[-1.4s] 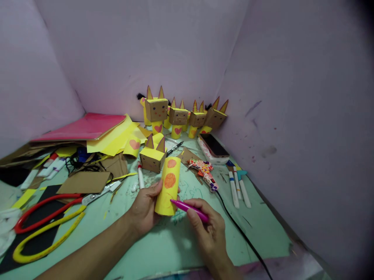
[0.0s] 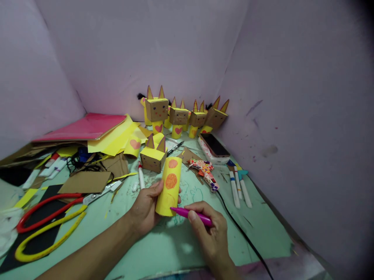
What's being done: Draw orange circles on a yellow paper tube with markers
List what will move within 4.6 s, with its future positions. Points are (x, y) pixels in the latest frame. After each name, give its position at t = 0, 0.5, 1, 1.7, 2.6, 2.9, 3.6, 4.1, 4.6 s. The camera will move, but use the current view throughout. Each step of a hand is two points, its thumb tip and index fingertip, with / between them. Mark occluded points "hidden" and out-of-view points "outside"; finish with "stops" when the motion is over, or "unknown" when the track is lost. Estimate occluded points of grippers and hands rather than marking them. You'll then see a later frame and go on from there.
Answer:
magenta marker: (192, 216) (201, 212) (197, 213) (193, 215) (194, 217) (192, 218) (202, 214) (203, 218) (205, 219)
left hand: (166, 181)/(173, 182) (169, 183)/(174, 181) (176, 184)/(177, 180) (176, 184)/(177, 179) (175, 183)/(177, 179) (174, 183)/(176, 179) (168, 180)/(174, 181) stops
right hand: (190, 210)/(184, 214) (196, 208)/(196, 209) (193, 211)/(189, 206) (190, 214)/(186, 210) (189, 216)/(186, 212) (188, 215)/(185, 210) (197, 214)/(194, 209) (199, 216)/(197, 211) (199, 217)/(199, 211)

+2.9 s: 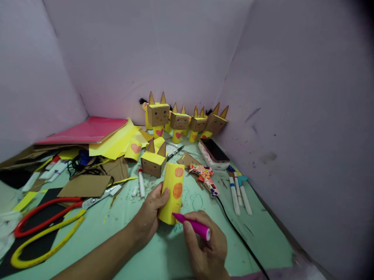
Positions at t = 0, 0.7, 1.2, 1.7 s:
magenta marker: (192, 225) (202, 220) (204, 225) (205, 226)
right hand: (188, 222)/(185, 216) (197, 221)/(195, 215) (199, 222)/(197, 217) (199, 224)/(199, 217)

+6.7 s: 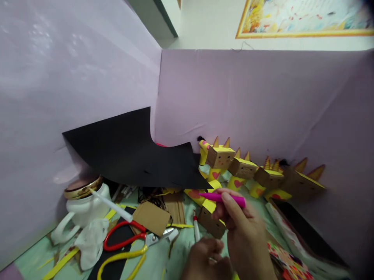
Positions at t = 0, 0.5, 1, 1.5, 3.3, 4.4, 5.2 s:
yellow paper tube with orange circles: hidden hidden hidden hidden hidden (230, 270) outside
magenta marker: (223, 199) (186, 166) (186, 180) (188, 183) hidden hidden (297, 275)
large black paper sheet: (129, 156) (128, 149) (124, 146) (129, 146) (130, 148) (123, 157) (123, 157)
right hand: (225, 194)/(219, 194) (186, 162)/(186, 165) (186, 176)/(189, 179) (187, 178)/(188, 182) unknown

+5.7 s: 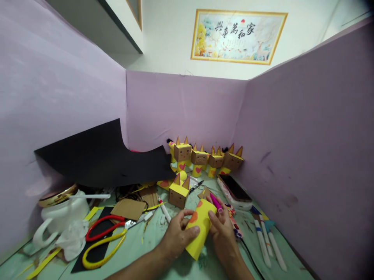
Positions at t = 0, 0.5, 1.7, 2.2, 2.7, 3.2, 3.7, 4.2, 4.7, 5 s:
yellow paper tube with orange circles: (200, 228) (198, 232) (196, 227) (198, 226) (198, 226) (197, 226) (192, 220) (196, 220) (199, 224) (200, 227)
magenta marker: (216, 203) (216, 200) (213, 196) (214, 195) (213, 195) (213, 196) (206, 195) (213, 201) (210, 194) (229, 207)
stack of blue and pink paper: hidden hidden (149, 178) (149, 177) (146, 168) (134, 164) stops
left hand: (201, 227)/(194, 215) (202, 240)/(206, 229) (190, 217)/(194, 226) (151, 183)/(151, 195) (139, 181)/(139, 182) (142, 178)/(140, 177) (200, 247)/(197, 217) (204, 248)/(195, 214) (192, 222)/(202, 227) (193, 223)/(200, 222)
right hand: (211, 209)/(216, 196) (204, 211)/(215, 194) (202, 208)/(212, 192) (204, 206)/(213, 192) (203, 206)/(212, 192) (202, 207)/(211, 192) (196, 206)/(206, 193) (204, 214)/(215, 197) (209, 204)/(213, 190) (222, 205)/(226, 200)

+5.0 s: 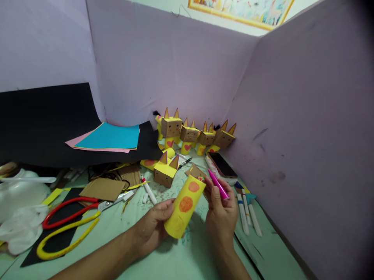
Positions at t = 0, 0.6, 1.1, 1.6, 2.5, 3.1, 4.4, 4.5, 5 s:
yellow paper tube with orange circles: (184, 207) (173, 198) (176, 202) stops
magenta marker: (218, 185) (217, 195) (204, 228) (201, 226) (200, 222) stops
right hand: (211, 184)/(214, 178) (219, 197)/(214, 191) (203, 230)/(198, 223) (198, 228)/(195, 220) (199, 225)/(194, 219) (199, 226)/(193, 221) (200, 223)/(195, 219) stops

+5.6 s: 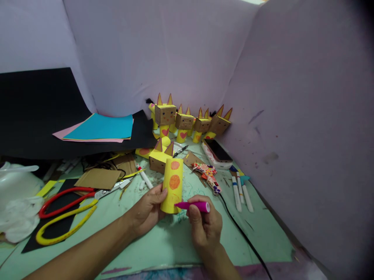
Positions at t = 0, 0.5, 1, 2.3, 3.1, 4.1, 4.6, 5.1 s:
yellow paper tube with orange circles: (172, 186) (173, 186) (171, 185) (170, 188) (171, 188) (179, 200) (166, 192) (166, 192)
magenta marker: (193, 206) (195, 206) (193, 207) (195, 206) (193, 206) (218, 198) (208, 199) (199, 201)
left hand: (172, 188)/(176, 184) (173, 188)/(176, 184) (174, 190)/(175, 181) (175, 194)/(176, 184) (175, 192)/(176, 185) (175, 210)/(178, 194) (128, 170)/(132, 173) (140, 185)/(140, 190)
right hand: (193, 206)/(187, 204) (194, 206)/(188, 204) (193, 207)/(188, 204) (193, 207)/(189, 202) (191, 208)/(185, 204) (212, 198)/(215, 192) unknown

